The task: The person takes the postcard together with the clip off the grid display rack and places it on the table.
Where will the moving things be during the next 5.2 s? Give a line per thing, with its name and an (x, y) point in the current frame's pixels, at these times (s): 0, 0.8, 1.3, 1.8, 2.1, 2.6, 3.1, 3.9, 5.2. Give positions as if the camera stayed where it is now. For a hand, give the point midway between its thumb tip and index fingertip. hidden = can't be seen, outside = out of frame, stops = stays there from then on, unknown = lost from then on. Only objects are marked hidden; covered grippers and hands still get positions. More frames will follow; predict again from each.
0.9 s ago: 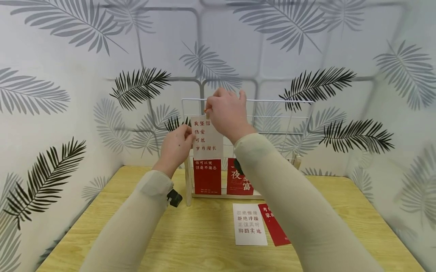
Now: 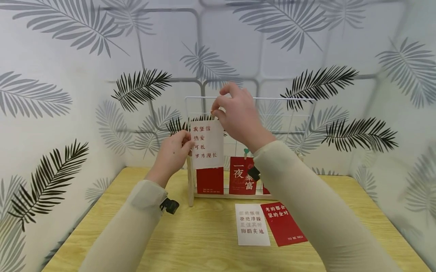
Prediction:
white postcard with four lines of red text: (207, 144) (213, 180) (213, 191) (213, 200) (214, 205) (217, 212) (220, 216) (222, 219) (223, 223)
wooden clip with orange heart: (213, 116) (250, 155) (272, 177) (286, 191) (291, 195) (307, 202) (316, 208) (323, 216) (325, 223)
left hand: (197, 141) (203, 171) (203, 182) (203, 189) (205, 193) (208, 201) (211, 204) (211, 209) (213, 204)
right hand: (215, 113) (250, 152) (270, 170) (282, 183) (288, 186) (300, 192) (311, 198) (315, 206) (315, 201)

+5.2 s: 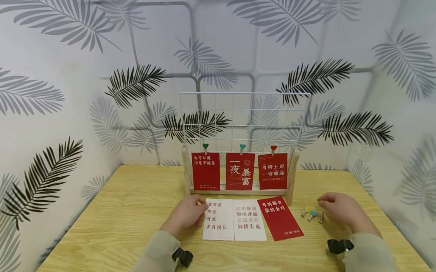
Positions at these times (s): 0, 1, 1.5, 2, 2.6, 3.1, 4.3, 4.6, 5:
white postcard with four lines of red text: (219, 219) (210, 204) stops
left hand: (209, 200) (218, 191) (226, 191) (238, 186) (252, 175) (257, 170) stops
right hand: (311, 196) (297, 180) (289, 171) (282, 158) (271, 149) stops

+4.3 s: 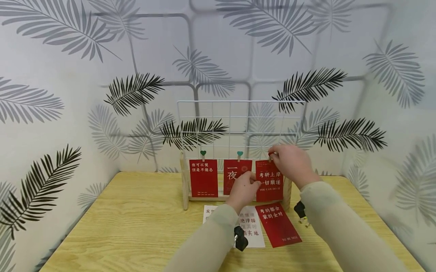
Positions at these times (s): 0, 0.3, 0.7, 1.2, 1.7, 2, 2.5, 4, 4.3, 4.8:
red YOU CAN DO IT postcard: (270, 181) (269, 181) (268, 181) (269, 183) (267, 186) (266, 188) (255, 193) (201, 206) (191, 213) (183, 222)
wooden clip with red heart: (270, 156) (270, 156) (270, 156) (270, 157) (274, 159) (277, 160) (282, 165) (301, 192) (305, 194) (312, 202)
left hand: (258, 177) (257, 176) (255, 175) (256, 176) (254, 178) (252, 180) (242, 185) (192, 195) (183, 201) (176, 210)
right hand: (267, 152) (267, 152) (266, 153) (267, 154) (272, 154) (275, 155) (279, 162) (297, 184) (300, 186) (305, 194)

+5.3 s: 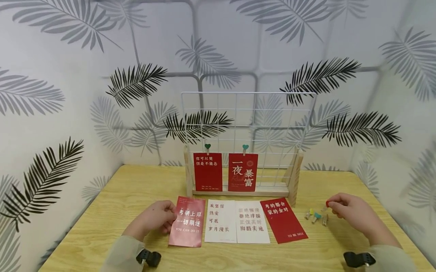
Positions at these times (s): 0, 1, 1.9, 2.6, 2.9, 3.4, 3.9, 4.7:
wooden clip with red heart: (327, 206) (330, 215) (332, 221) (331, 222) (332, 222) (332, 222) (332, 222) hidden
left hand: (181, 209) (181, 209) (181, 210) (181, 210) (183, 206) (186, 196) (195, 191) (213, 186)
right hand: (318, 197) (323, 206) (325, 210) (323, 208) (319, 203) (306, 194) (293, 185) (280, 177)

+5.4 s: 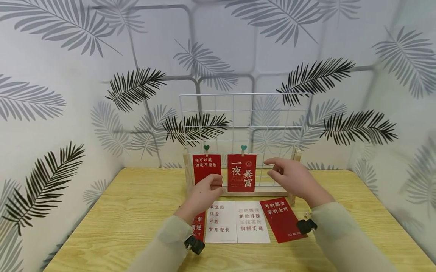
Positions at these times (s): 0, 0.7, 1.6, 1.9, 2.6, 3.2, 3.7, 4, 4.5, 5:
red postcard with large 一夜暴富 characters: (241, 173) (241, 173) (241, 174) (242, 174) (241, 175) (240, 175) (240, 176) (240, 177) (238, 176) (234, 179)
left hand: (225, 179) (229, 176) (231, 173) (231, 172) (230, 172) (229, 172) (229, 172) (229, 173) (228, 173) (222, 175)
right hand: (263, 166) (247, 151) (241, 149) (241, 149) (240, 148) (240, 149) (241, 151) (242, 151) (241, 147) (246, 147)

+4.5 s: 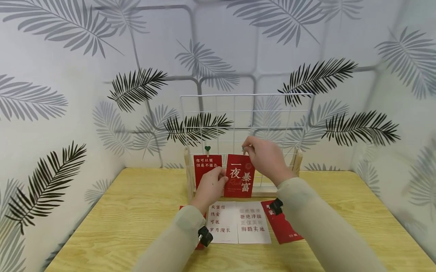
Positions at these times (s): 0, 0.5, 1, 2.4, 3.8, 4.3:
red postcard with large 一夜暴富 characters: (239, 176) (235, 179) (227, 182) (179, 183) (160, 183) (168, 183)
wooden clip with teal heart: (245, 151) (249, 152) (259, 156) (290, 166) (323, 189) (334, 203)
left hand: (229, 174) (223, 176) (217, 179) (172, 180) (155, 180) (164, 180)
right hand: (243, 148) (248, 148) (258, 151) (287, 160) (317, 180) (324, 194)

